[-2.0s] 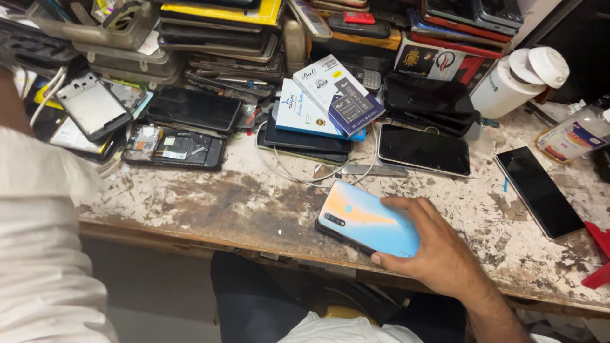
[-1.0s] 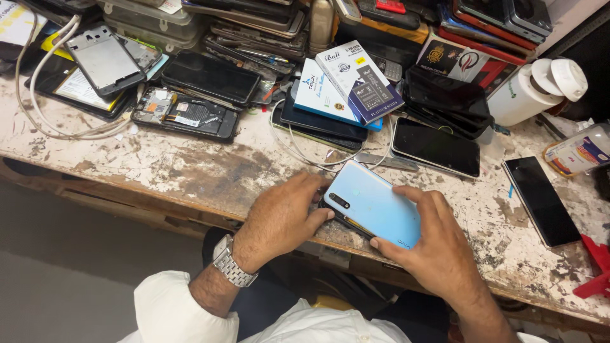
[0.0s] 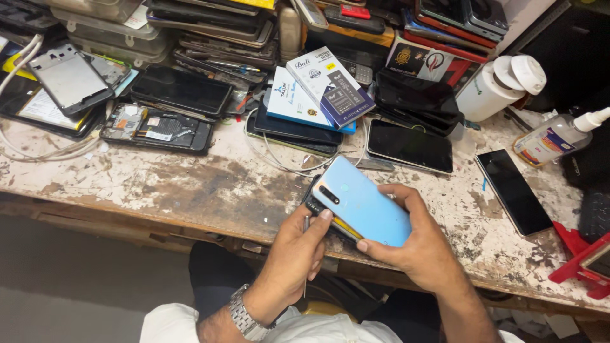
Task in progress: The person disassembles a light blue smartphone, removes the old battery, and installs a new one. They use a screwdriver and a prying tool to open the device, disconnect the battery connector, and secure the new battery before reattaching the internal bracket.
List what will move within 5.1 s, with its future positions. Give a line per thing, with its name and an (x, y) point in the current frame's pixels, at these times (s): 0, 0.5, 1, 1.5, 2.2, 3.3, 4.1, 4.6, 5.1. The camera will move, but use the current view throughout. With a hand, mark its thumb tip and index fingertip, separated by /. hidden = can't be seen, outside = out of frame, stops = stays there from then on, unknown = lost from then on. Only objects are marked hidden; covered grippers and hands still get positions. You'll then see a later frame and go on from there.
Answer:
light blue phone back cover: (362, 203) (365, 208) (368, 214) (374, 206) (353, 178) (333, 213) (326, 214) stops
phone body with yellow-edged battery: (355, 213) (356, 217) hidden hidden hidden (356, 217) (346, 227) (344, 229) (342, 229)
silver precision screwdriver: hidden hidden hidden hidden (397, 276) (459, 244) (456, 233) (442, 220) (400, 208)
left hand: (329, 213)/(335, 215) (326, 201)/(337, 206) (356, 186)/(356, 187) (354, 179)/(358, 188) (332, 154)/(341, 152) (357, 196)/(339, 172) (361, 213)/(337, 172) (363, 213)/(332, 172) (360, 211)/(331, 170)
right hand: (360, 245)/(382, 191) (378, 231)/(380, 193) (422, 240)/(404, 216) (331, 276)/(333, 260) (409, 293)/(387, 257) (457, 234)/(437, 227) (454, 225)/(453, 210) (438, 233)/(443, 218) (398, 219)/(404, 206)

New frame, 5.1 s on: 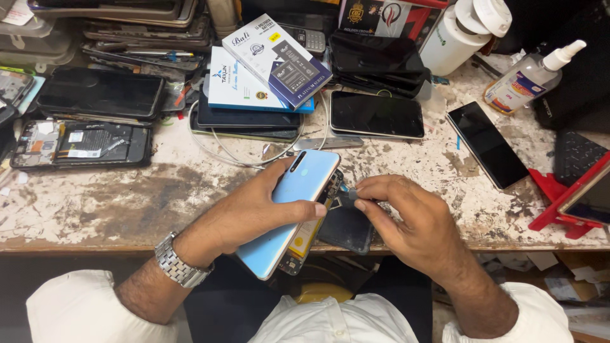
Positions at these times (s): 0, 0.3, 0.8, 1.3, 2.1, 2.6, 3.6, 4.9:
light blue phone back cover: (288, 213) (289, 213) (287, 216) (286, 216) (285, 215) (268, 218) (255, 225) (250, 233)
phone body with yellow-edged battery: (307, 227) (307, 227) (304, 229) (304, 230) (306, 227) (295, 222) (286, 225) (280, 232)
silver precision screwdriver: (362, 196) (359, 193) (347, 194) (349, 189) (354, 194) (381, 225) (369, 220) hidden
left hand: (319, 210)/(290, 162) (317, 212)/(291, 161) (316, 215)/(293, 162) (316, 217)/(293, 161) (314, 214)/(291, 164) (296, 213)/(282, 163) (275, 215)/(277, 172) (267, 222)/(273, 181)
right hand: (361, 208)/(365, 194) (354, 204)/(363, 192) (349, 212)/(349, 194) (355, 206)/(352, 180) (364, 212)/(361, 200) (381, 236)/(381, 220) (382, 241)/(353, 212) (351, 219)/(352, 204)

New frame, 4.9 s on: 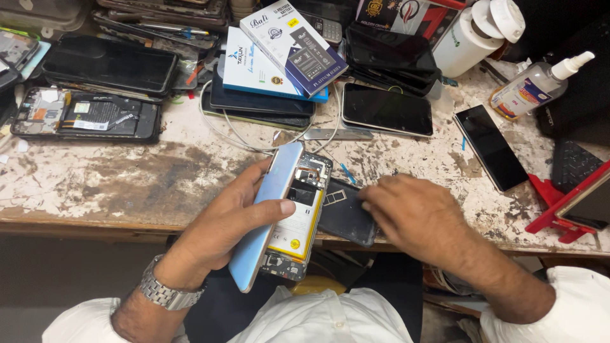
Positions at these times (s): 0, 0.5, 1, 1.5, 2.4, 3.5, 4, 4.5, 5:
light blue phone back cover: (266, 216) (277, 225) (280, 227) (278, 227) (279, 227) (278, 226) (276, 229) (276, 230) (286, 232)
phone body with yellow-edged battery: (295, 217) (305, 229) (301, 235) (300, 235) (301, 234) (304, 232) (302, 233) (304, 232) (311, 244)
left hand: (286, 206)/(289, 167) (306, 220)/(296, 170) (309, 225)/(293, 175) (306, 225)/(293, 173) (308, 224)/(297, 176) (307, 223)/(296, 173) (305, 227)/(288, 171) (306, 227)/(288, 167) (318, 235)/(280, 172)
right hand: (364, 209)/(366, 195) (343, 199)/(342, 188) (344, 210)/(335, 199) (333, 217)/(336, 201) (341, 206)/(339, 196) (333, 204)/(336, 197) (327, 204)/(326, 191) (326, 204)/(329, 191) (324, 205)/(328, 196)

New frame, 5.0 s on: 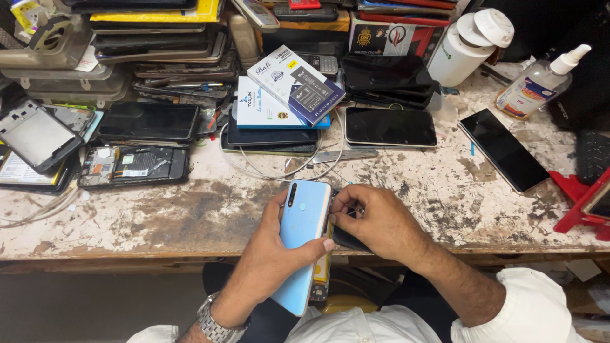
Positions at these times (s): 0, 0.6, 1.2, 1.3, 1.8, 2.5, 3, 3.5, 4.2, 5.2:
light blue phone back cover: (300, 247) (286, 224) (239, 221) (239, 221) (241, 216) stops
phone body with yellow-edged battery: (323, 255) (319, 210) (390, 171) (407, 167) (380, 213) (336, 216) (329, 244) (333, 254) (338, 254) (338, 252)
silver precision screwdriver: hidden hidden hidden hidden hidden (426, 183) (429, 211) (371, 232) (374, 224) (364, 214)
left hand: (327, 245)/(290, 192) (284, 205)/(303, 178) (237, 201)/(228, 170) (237, 203)/(221, 173) (343, 227)/(344, 187) (338, 215)/(353, 191) (285, 206)/(352, 195) (294, 212)/(358, 202) (300, 210)/(360, 202) (297, 206)/(361, 200)
right hand: (333, 219)/(337, 210) (336, 215)/(333, 186) (413, 177)/(412, 151) (428, 173)/(425, 147) (408, 216)/(399, 181) (423, 187)/(420, 172) (423, 223)/(430, 199) (379, 241)/(372, 223) (369, 248)/(371, 217) (377, 228)/(367, 205)

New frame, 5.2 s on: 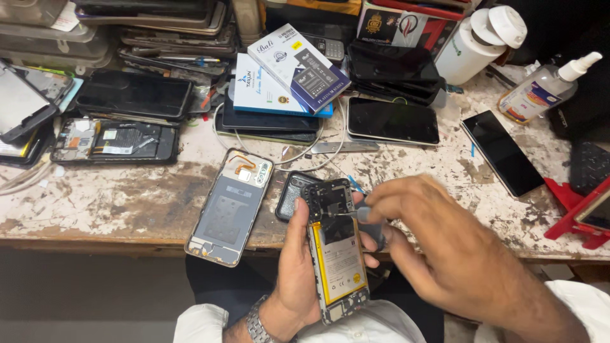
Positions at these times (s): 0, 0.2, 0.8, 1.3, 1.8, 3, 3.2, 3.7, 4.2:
phone body with yellow-edged battery: (335, 252) (335, 251) (333, 266) (352, 265) (354, 266) (355, 260) (355, 260) (344, 265) (351, 267)
silver precision screwdriver: (370, 215) (374, 213) (401, 206) (405, 227) (374, 237) (376, 229) (378, 226) (420, 212) (427, 226)
left hand: (296, 201)/(362, 199) (295, 202)/(364, 199) (292, 211)/(371, 218) (312, 208)/(388, 215) (318, 209)/(365, 193) (323, 203)/(368, 187) (322, 205)/(366, 191) (306, 210)/(380, 224) (315, 209)/(388, 218)
right hand: (382, 231)/(374, 205) (383, 230)/(375, 194) (404, 218)/(403, 205) (412, 244)/(415, 227) (380, 259)/(382, 238) (386, 250)/(384, 215) (382, 246)/(387, 216) (415, 226)/(419, 207) (424, 239)/(429, 220)

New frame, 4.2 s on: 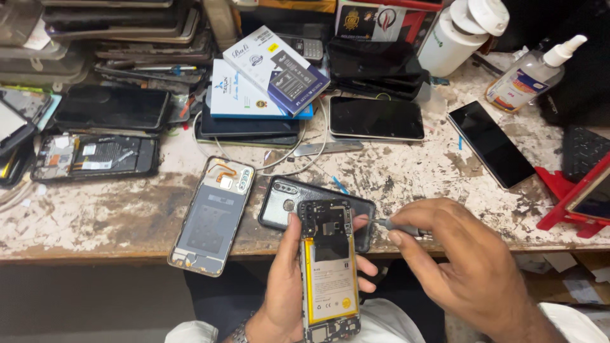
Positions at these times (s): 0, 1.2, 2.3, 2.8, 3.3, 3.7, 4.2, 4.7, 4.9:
silver precision screwdriver: (400, 227) (364, 218) (372, 212) (398, 210) (397, 228) (389, 222) (384, 223) (384, 214) (381, 212)
left hand: (290, 214)/(366, 220) (296, 222)/(341, 198) (292, 220)/(335, 195) (281, 217)/(353, 219) (292, 218)/(363, 222) (288, 220)/(341, 198) (291, 225)/(340, 202) (290, 221)/(337, 197) (288, 220)/(336, 196)
right hand: (398, 241)/(401, 221) (372, 242)/(376, 216) (375, 229)/(378, 192) (393, 220)/(395, 203) (398, 241)/(397, 224) (395, 236)/(395, 218) (392, 244)/(389, 217) (388, 229)/(389, 207) (389, 226)/(385, 203)

